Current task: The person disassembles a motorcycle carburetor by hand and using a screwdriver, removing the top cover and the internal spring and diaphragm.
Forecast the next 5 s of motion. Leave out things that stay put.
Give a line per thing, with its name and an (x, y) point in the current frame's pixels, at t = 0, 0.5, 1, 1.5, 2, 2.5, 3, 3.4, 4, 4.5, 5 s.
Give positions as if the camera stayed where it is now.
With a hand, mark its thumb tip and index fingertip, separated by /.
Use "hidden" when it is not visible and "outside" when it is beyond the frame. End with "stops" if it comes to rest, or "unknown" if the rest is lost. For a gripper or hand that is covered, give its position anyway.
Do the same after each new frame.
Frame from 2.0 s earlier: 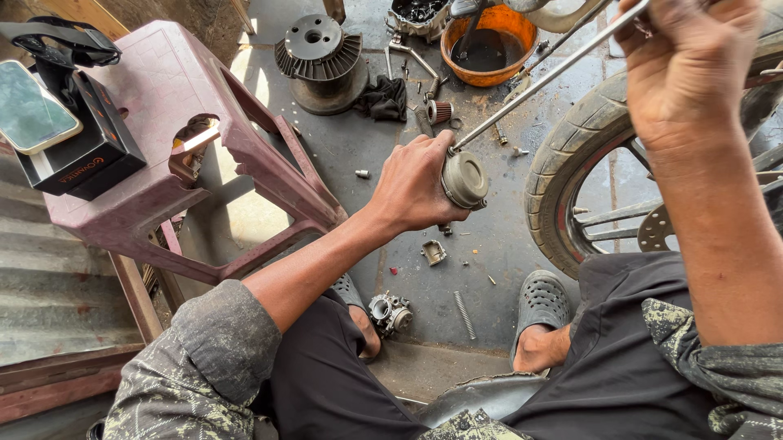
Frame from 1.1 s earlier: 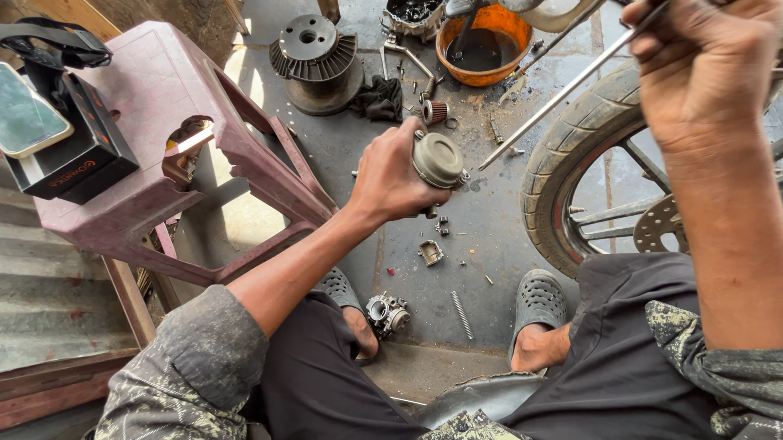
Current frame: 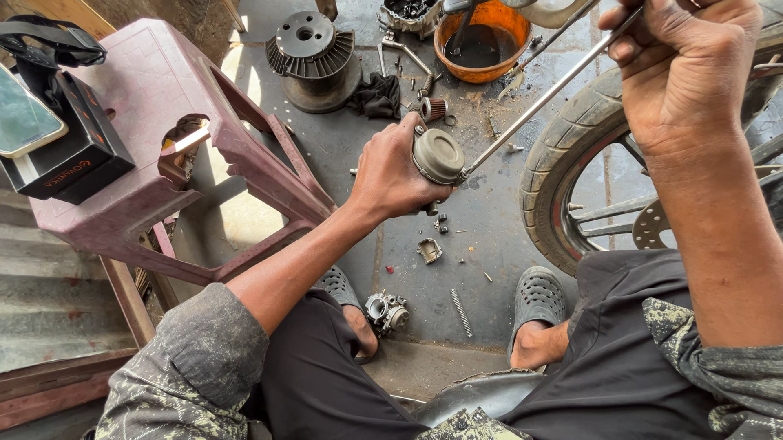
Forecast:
grey metal carburetor body: (428, 171) (425, 168) (425, 169) (422, 167) (423, 168) (430, 198) (413, 206) (412, 186) (430, 125) (453, 108) (450, 109)
round metal carburetor top cover: (439, 155) (437, 153) (436, 153) (433, 151) (431, 148) (442, 185) (423, 191) (415, 157) (440, 103) (466, 83) (462, 83)
long green-handled screwdriver: (582, 64) (583, 63) (579, 56) (574, 54) (594, 74) (479, 277) (485, 319) (480, 307) stops
small cover screw: (462, 176) (462, 172) (462, 171) (459, 169) (456, 168) (464, 210) (447, 211) hidden hidden hidden hidden
small cover screw: (418, 130) (417, 129) (415, 129) (412, 127) (411, 124) (427, 156) (402, 165) (409, 141) (422, 103) (434, 67) (431, 68)
left hand: (449, 187)/(428, 131) (447, 185)/(426, 130) (446, 185)/(424, 131) (447, 184)/(424, 128) (446, 183)/(425, 124) (447, 216)/(435, 152) (435, 226)/(409, 172) (444, 187)/(390, 157) (469, 143)/(422, 95) (494, 118)/(450, 71) (491, 119)/(444, 71)
right hand: outside/(644, 14) (641, 3)/(650, 1) outside/(633, 1) (638, 7)/(633, 5) (649, 5)/(660, 2) (472, 267)/(475, 267) (475, 259)/(482, 256) (436, 178)/(443, 172) (473, 114)/(474, 113) (498, 99)/(502, 92) (496, 101)/(497, 92)

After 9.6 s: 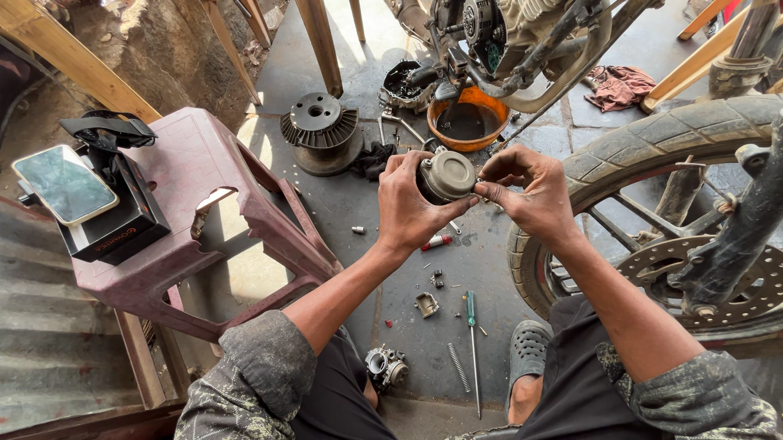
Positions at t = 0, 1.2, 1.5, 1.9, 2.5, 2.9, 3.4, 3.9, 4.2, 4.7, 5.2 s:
grey metal carburetor body: (442, 191) (443, 189) (442, 188) (442, 188) (440, 188) (442, 189) (455, 204) (459, 228) (461, 228) (456, 224) (458, 205)
round metal carburetor top cover: (451, 174) (452, 172) (451, 171) (451, 170) (450, 172) (451, 171) (467, 197) (473, 225) (476, 225) (470, 217) (471, 198)
left hand: (476, 202)/(438, 164) (477, 200)/(440, 166) (476, 198)/(438, 163) (476, 197)/(438, 163) (475, 198)/(437, 163) (476, 199)/(439, 163) (484, 225)/(449, 185) (479, 255)/(458, 208) (479, 257)/(459, 209) (478, 250)/(456, 203) (477, 239)/(467, 172)
right hand: (477, 187)/(486, 173) (480, 185)/(488, 168) (479, 184)/(488, 169) (478, 185)/(488, 176) (477, 185)/(484, 170) (478, 183)/(484, 172) (498, 160)/(490, 164) (465, 206)/(473, 201) (467, 206)/(469, 201) (471, 201)/(471, 195) (482, 193)/(477, 185)

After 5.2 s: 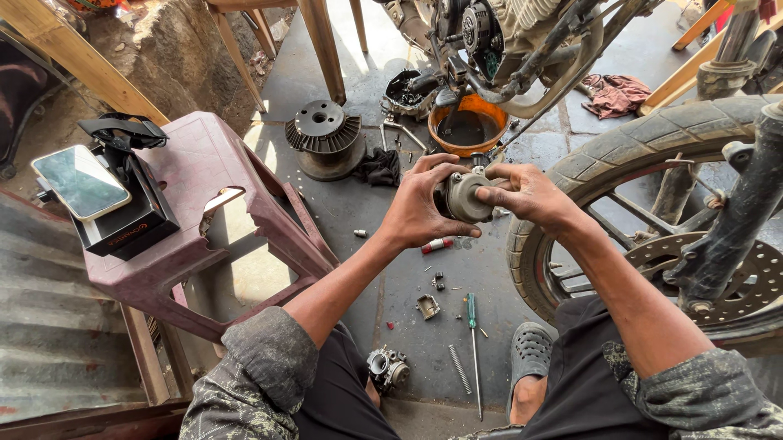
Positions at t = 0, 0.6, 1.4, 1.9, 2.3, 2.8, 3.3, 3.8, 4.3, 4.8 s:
grey metal carburetor body: (459, 204) (457, 202) (461, 200) (451, 202) (461, 220) (462, 217) (467, 230) (460, 224) (453, 226) (449, 227)
round metal carburetor top cover: (471, 197) (469, 191) (455, 169) (443, 163) (459, 179) (459, 170) (460, 188) (457, 179) (450, 180) (448, 186)
left hand: (478, 237)/(467, 172) (479, 234)/(456, 166) (477, 200)/(432, 144) (452, 182)/(433, 137) (454, 192)/(454, 154) (434, 169)/(460, 149) (469, 216)/(463, 174) (465, 209)/(460, 169) (460, 212)/(452, 171) (460, 215)/(451, 174)
right hand: (482, 192)/(477, 185) (474, 192)/(475, 196) (486, 188)/(483, 201) (493, 169)/(489, 164) (489, 176)/(486, 168) (493, 171)/(491, 166) (488, 171)/(486, 172) (491, 172)/(492, 171) (481, 182)/(479, 174) (480, 185)/(476, 178)

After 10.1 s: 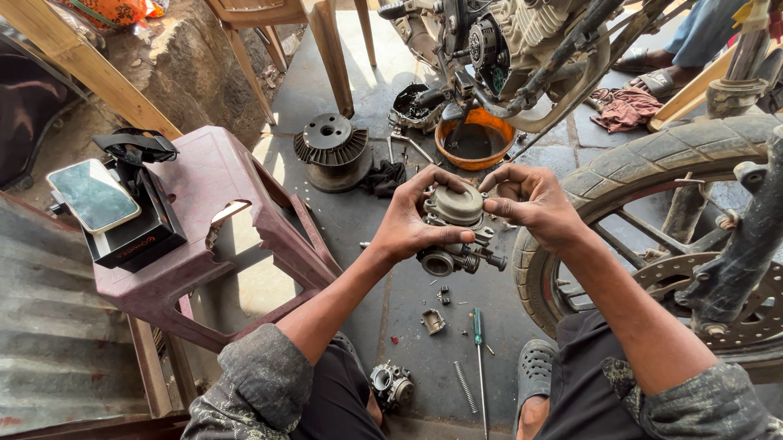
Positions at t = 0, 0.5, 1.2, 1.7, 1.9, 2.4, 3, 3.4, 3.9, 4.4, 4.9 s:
grey metal carburetor body: (455, 246) (456, 246) (456, 244) (455, 244) (455, 242) (453, 241) (459, 239) (466, 244) (489, 264) (525, 261) (479, 237)
round metal carburetor top cover: (458, 204) (458, 204) (457, 202) (456, 200) (455, 199) (451, 202) (457, 200) (465, 203) (497, 218) (523, 192) (468, 177)
small cover screw: (485, 198) (486, 196) (485, 193) (483, 193) (483, 191) (478, 198) (527, 176) hidden hidden hidden hidden
left hand: (472, 237)/(462, 192) (472, 238)/(463, 193) (471, 237)/(462, 190) (470, 234)/(459, 188) (470, 234)/(459, 188) (471, 234)/(458, 189) (480, 233)/(466, 190) (489, 238)/(477, 188) (516, 268)/(511, 169) (550, 270)/(519, 141) (506, 234)/(467, 159)
right hand: (486, 206)/(483, 193) (486, 204)/(482, 192) (488, 200)/(483, 189) (486, 197)/(481, 188) (488, 195)/(480, 188) (484, 200)/(477, 191) (536, 166)/(521, 168) (485, 219)/(490, 195) (508, 233)/(508, 206) (546, 162)/(537, 193) (522, 184)/(524, 199)

